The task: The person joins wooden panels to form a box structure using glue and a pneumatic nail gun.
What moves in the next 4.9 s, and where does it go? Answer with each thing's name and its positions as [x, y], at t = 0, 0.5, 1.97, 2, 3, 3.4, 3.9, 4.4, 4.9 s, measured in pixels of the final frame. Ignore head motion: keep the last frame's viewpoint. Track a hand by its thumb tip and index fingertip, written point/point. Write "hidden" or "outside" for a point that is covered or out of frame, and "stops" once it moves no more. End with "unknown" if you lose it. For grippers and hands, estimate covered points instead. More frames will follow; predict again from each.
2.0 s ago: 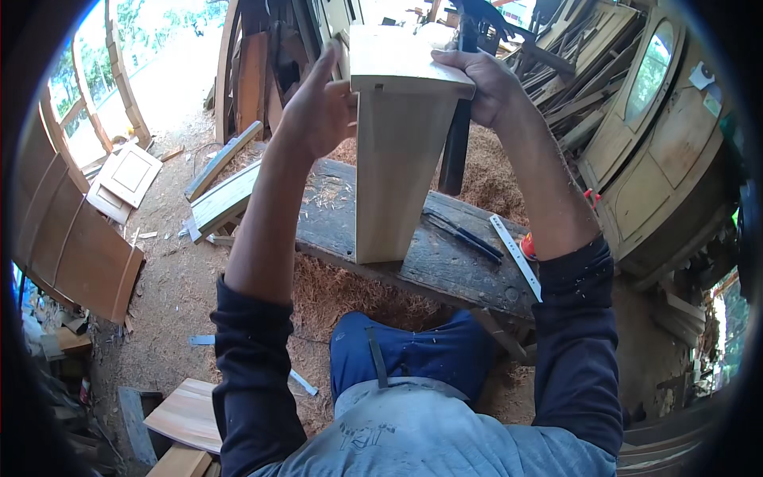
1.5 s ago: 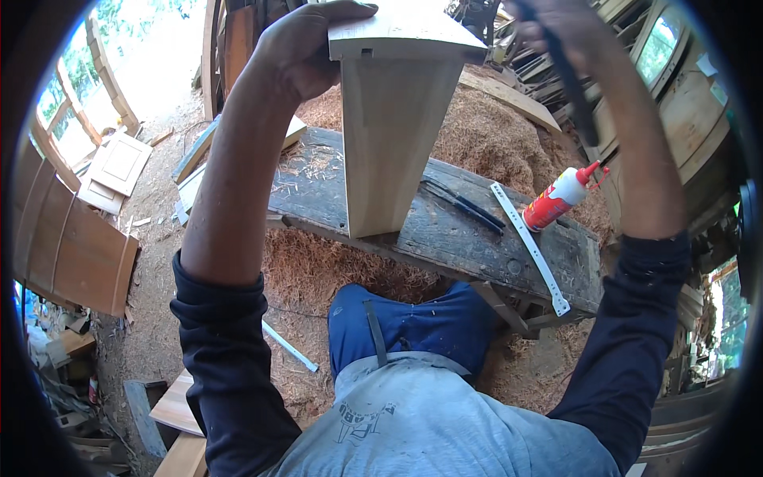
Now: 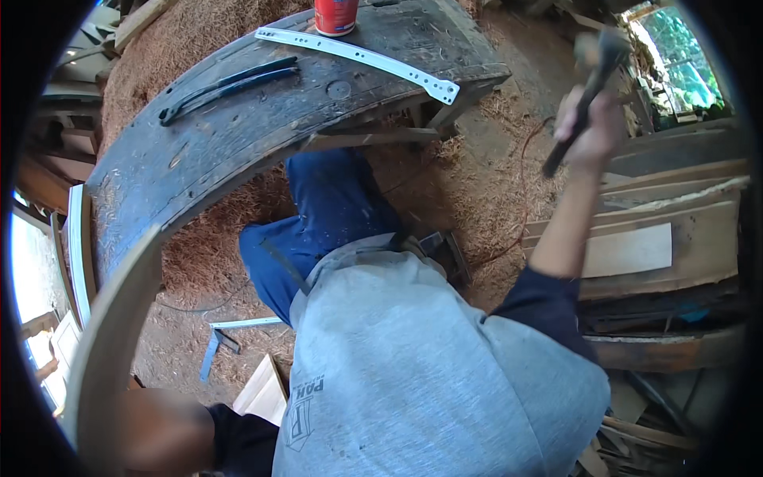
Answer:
L-shaped wooden panel assembly: [110, 346] [156, 373] [201, 323] [201, 325] [217, 321] [221, 305] [227, 295] [227, 298] [226, 303]
black-handled hammer: [587, 98] [484, 172] [592, 139] stops
blue pneumatic nail gun: [441, 253] [441, 253] [426, 179] [414, 181] [219, 316] [227, 309] [231, 296] [233, 289] [239, 273]
right hand: [606, 95]/[573, 90] [467, 176]/[470, 175] [453, 190]/[452, 168] [443, 189]/[439, 165] [248, 266]/[238, 246] [274, 238]/[256, 252] [278, 233]/[254, 233] [280, 227]/[258, 222] [299, 197]/[287, 221]

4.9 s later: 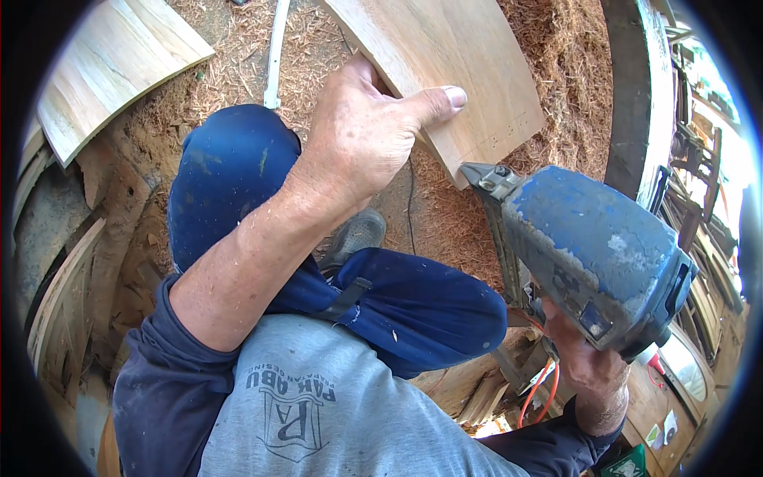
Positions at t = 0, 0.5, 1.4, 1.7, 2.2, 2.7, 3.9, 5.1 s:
L-shaped wooden panel assembly: [441, 66] [433, 46] [397, 20] [414, 48] [432, 62] [443, 82] [419, 54] [397, 15]
blue pneumatic nail gun: [584, 262] [577, 251] [598, 216] [594, 216] [593, 228] [602, 228] [595, 249] [609, 206]
left hand: [461, 99]/[430, 61] [455, 92]/[428, 64] [441, 74]/[411, 55] [448, 83]/[411, 57] [444, 78]/[418, 51] [442, 74]/[415, 40] [456, 97]/[416, 64] [443, 81]/[409, 47]
right hand: [564, 315]/[554, 300] [555, 301]/[559, 278] [583, 256]/[580, 228] [578, 258]/[575, 233] [572, 277]/[565, 265] [575, 278]/[585, 257] [563, 312]/[558, 283] [590, 250]/[594, 217]

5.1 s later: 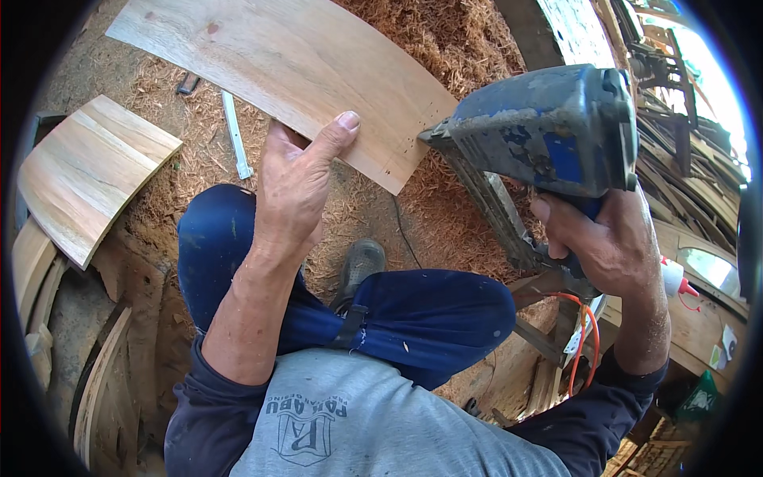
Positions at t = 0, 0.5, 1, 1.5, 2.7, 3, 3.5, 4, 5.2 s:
L-shaped wooden panel assembly: [298, 74] [300, 80] [282, 55] [255, 54] [259, 62] [260, 64] [256, 65] [258, 60] [177, 354]
blue pneumatic nail gun: [546, 155] [551, 160] [593, 145] [574, 153] [537, 102] [536, 100] [535, 118] [529, 99] [415, 189]
left hand: [351, 115]/[323, 93] [353, 119]/[329, 96] [345, 115]/[314, 81] [294, 98]/[285, 71] [316, 107]/[295, 77] [318, 106]/[296, 78] [301, 99]/[297, 77] [307, 103]/[293, 77] [108, 416]/[115, 396]
right hand: [538, 205]/[539, 172] [534, 211]/[538, 184] [589, 177]/[585, 148] [567, 173]/[571, 128] [534, 126]/[545, 115] [535, 121]/[547, 111] [547, 96]/[544, 85] [529, 115]/[526, 102] [413, 206]/[418, 177]

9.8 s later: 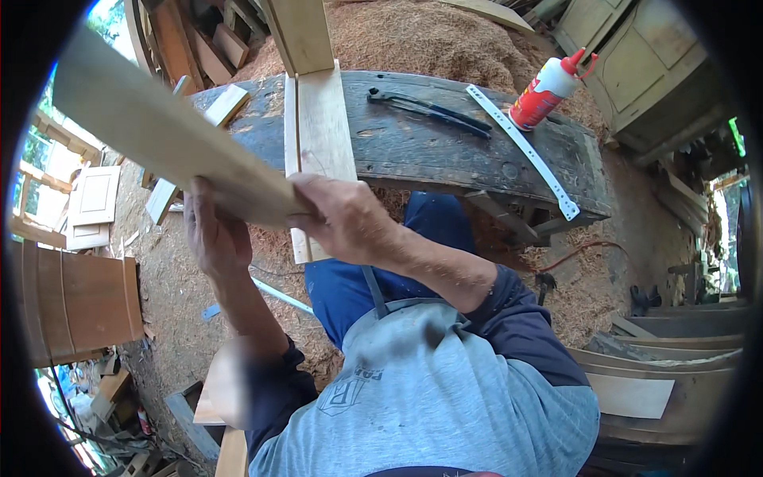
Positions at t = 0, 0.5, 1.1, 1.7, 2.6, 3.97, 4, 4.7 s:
grooved wooden side panel: [179, 143] [230, 158] [201, 194] [195, 320] [307, 276] [242, 292] [241, 293] [209, 276]
white metal drawer slide: [281, 296] [281, 296] [281, 296] [281, 296] [281, 296] [221, 316] [220, 316] [203, 283]
left hand: [194, 191]/[204, 161] [210, 192]/[228, 160] [205, 274]/[190, 256] [193, 342]/[198, 328] [316, 301]/[305, 311] [230, 335]/[234, 307] [229, 335]/[233, 307] [226, 316]/[232, 284]
right hand: [297, 221]/[293, 184] [301, 225]/[291, 150] [482, 146]/[464, 99] [539, 168]/[545, 150] [361, 297]/[350, 275] [297, 316]/[280, 286] [294, 315]/[278, 285] [273, 305]/[255, 267]

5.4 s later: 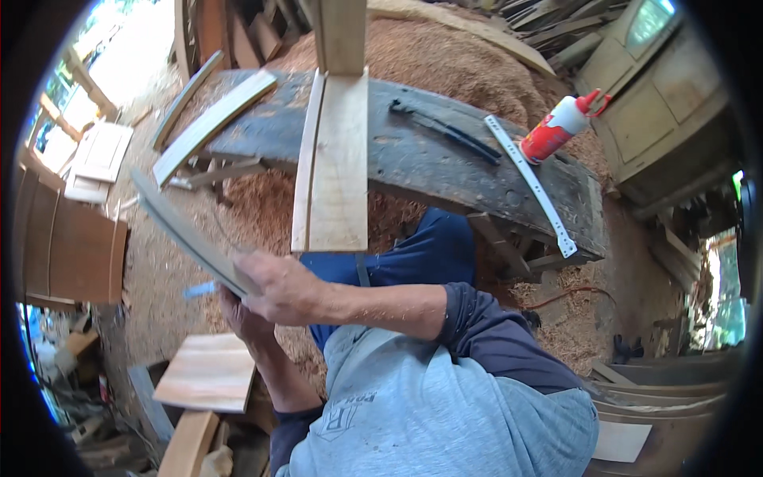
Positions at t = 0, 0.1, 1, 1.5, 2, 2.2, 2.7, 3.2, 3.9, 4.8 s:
grooved wooden side panel: [197, 233] [199, 241] [218, 243] [200, 251] [210, 243] [189, 219] [219, 148] [421, 82] [432, 90] [433, 109]
white metal drawer slide: [191, 242] [193, 252] [209, 275] [204, 277] [213, 269] [184, 252] [193, 177] [354, 107] [375, 123] [408, 92]
left hand: [226, 282]/[237, 259] [226, 284]/[239, 259] [205, 280]/[213, 251] [186, 277]/[188, 256] [198, 270]/[201, 245] [176, 253]/[179, 229] [202, 186]/[201, 164] [356, 155]/[338, 111] [370, 184]/[351, 133] [381, 192]/[355, 155]
right hand: [250, 297]/[237, 261] [250, 300]/[239, 268] [258, 225]/[251, 191] [559, 124]/[551, 106] [522, 136]/[515, 109] [384, 262]/[356, 213] [383, 221]/[361, 182] [377, 189]/[383, 150] [383, 197]/[398, 155] [371, 210]/[427, 146]

